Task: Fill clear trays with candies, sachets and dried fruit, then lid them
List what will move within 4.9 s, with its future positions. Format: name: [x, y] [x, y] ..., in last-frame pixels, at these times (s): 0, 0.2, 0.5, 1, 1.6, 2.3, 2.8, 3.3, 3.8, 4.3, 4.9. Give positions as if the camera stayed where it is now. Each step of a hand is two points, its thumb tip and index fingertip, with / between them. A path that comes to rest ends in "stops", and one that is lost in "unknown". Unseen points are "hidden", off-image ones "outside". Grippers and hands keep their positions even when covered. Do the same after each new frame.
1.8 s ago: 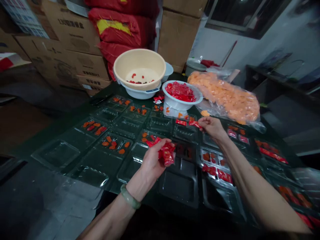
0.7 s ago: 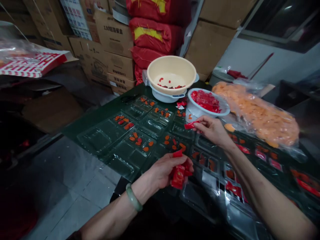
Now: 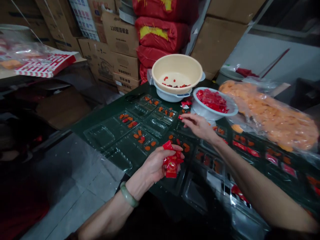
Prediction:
first handful of red sachets: [171, 161] [179, 177] [177, 175] [166, 161] [169, 166] [154, 156] [162, 160] [154, 159] [166, 152] hidden hidden
red sachet: hidden hidden [192, 141] [194, 121] stops
red sachet: hidden hidden hidden hidden hidden hidden hidden [192, 155] [175, 159] [168, 154] [167, 150]
left hand: [176, 153]/[180, 151] [187, 164]/[189, 162] [183, 165]/[186, 159] [170, 155]/[170, 149] [176, 161]/[171, 157] [156, 153]/[155, 147] [167, 159]/[164, 154] [154, 150]/[153, 150] [175, 148]/[173, 150] [167, 148]/[167, 147] [204, 148]/[208, 162]
right hand: [185, 122]/[179, 119] [175, 156]/[172, 155] [193, 135]/[195, 136] [199, 123]/[195, 124] [174, 180]/[166, 169] [188, 163]/[182, 163] [165, 169]/[168, 174] [194, 156]/[198, 161] [176, 157]/[176, 163] [172, 149]/[175, 153] [197, 175]/[199, 179]

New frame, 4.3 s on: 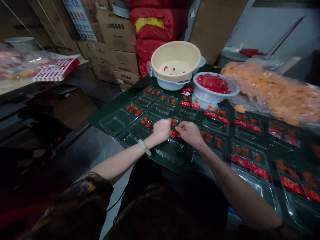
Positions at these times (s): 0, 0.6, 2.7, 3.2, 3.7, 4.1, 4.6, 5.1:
second handful of red sachets: hidden hidden hidden [217, 82] [232, 76] [229, 109] [196, 128] [186, 131]
red sachet: hidden hidden hidden hidden hidden [243, 127] [218, 151] [215, 153]
left hand: [172, 128]/[171, 127] [203, 120]/[208, 132] [225, 77]/[223, 79] [224, 72]/[221, 74] [244, 72]/[242, 70] [237, 103]/[234, 100] [206, 123]/[202, 117] [193, 127]/[190, 122]
right hand: [176, 128]/[180, 132] [198, 141]/[201, 147] [237, 96]/[239, 94] [240, 83]/[241, 82] [250, 74]/[246, 81] [250, 127]/[257, 123] [229, 154]/[221, 156] [222, 155]/[217, 154]

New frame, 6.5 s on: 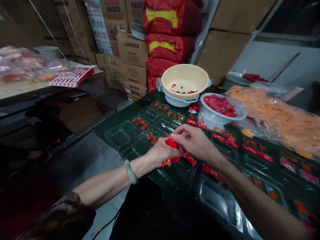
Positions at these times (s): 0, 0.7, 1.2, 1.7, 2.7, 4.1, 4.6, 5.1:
second handful of red sachets: [171, 149] [145, 133] [149, 133] [144, 132] [139, 132] [132, 134] [133, 139] [134, 144]
red sachet: [170, 136] [176, 122] hidden hidden [168, 120] stops
red sachet: hidden hidden [160, 121] [167, 120] hidden [177, 124] stops
red sachet: hidden hidden hidden hidden hidden [156, 108] [161, 112] [161, 112]
left hand: [183, 154]/[181, 151] [154, 131]/[151, 130] [161, 136]/[158, 133] [154, 131]/[151, 132] [148, 128]/[145, 128] [135, 126]/[133, 125] unknown
right hand: [173, 136]/[175, 138] [179, 123]/[177, 125] [153, 123]/[158, 127] [168, 118]/[170, 119] [160, 108]/[162, 108] [153, 106]/[151, 107] [134, 134]/[134, 135] [137, 140]/[134, 141]

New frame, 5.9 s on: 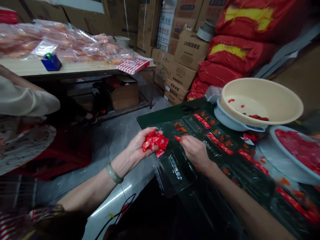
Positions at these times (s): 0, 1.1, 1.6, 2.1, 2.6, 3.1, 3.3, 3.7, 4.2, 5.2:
second handful of red sachets: [155, 142] [152, 139] [140, 132] [177, 135] [249, 167] [197, 160] [173, 149] [175, 156] [168, 152] [197, 168]
red sachet: hidden [169, 134] [169, 126] [170, 127] stops
red sachet: hidden hidden hidden hidden [286, 221] [223, 190] [199, 178] [192, 174] [192, 174] hidden
red sachet: hidden hidden hidden hidden hidden hidden hidden [186, 160] [187, 162] [200, 178]
left hand: [156, 130]/[158, 131] [152, 127]/[154, 128] [139, 122]/[139, 124] [176, 122]/[179, 124] [255, 148]/[262, 153] [198, 145]/[202, 150] [172, 137]/[175, 141] [174, 143]/[178, 146] [168, 142]/[169, 146] [205, 159]/[210, 160]
right hand: [183, 141]/[180, 145] [165, 133]/[168, 136] [173, 129]/[169, 128] [186, 219]/[178, 209] [279, 232]/[246, 207] [220, 191]/[217, 197] [201, 179]/[198, 184] [195, 169]/[195, 162] [197, 164]/[195, 170] outside

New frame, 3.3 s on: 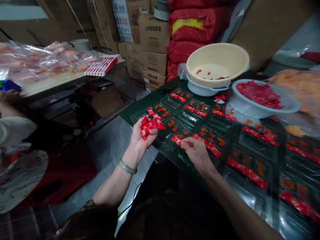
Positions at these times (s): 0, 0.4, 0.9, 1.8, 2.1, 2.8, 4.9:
second handful of red sachets: [151, 125] [155, 130] [148, 130] [172, 132] [240, 98] [274, 90] hidden
red sachet: [177, 140] [170, 138] [170, 138] hidden hidden hidden hidden
red sachet: hidden [164, 130] [165, 131] [179, 140] [179, 140] hidden hidden
clear bag of orange dried fruit: [298, 95] [298, 95] [298, 95] [298, 95] [298, 95] [298, 95] outside
left hand: [147, 116]/[149, 117] [152, 121]/[154, 121] [147, 122]/[147, 124] [177, 124]/[181, 123] [246, 90]/[250, 91] [298, 93]/[285, 89] unknown
right hand: [180, 141]/[180, 145] [174, 135]/[174, 130] [170, 129]/[172, 135] [221, 194]/[210, 184] unknown

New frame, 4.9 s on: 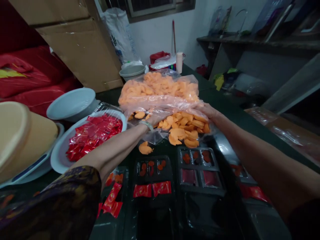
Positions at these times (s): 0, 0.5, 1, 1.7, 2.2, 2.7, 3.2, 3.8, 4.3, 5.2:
clear bag of orange dried fruit: [162, 103] [161, 105] [164, 104] [167, 104] [167, 99] stops
handful of orange fruit slices: hidden hidden hidden [165, 129] [92, 230] hidden hidden hidden hidden hidden
right hand: [192, 108]/[191, 106] [189, 117]/[189, 118] [205, 105]/[204, 112] [225, 120]/[227, 114] unknown

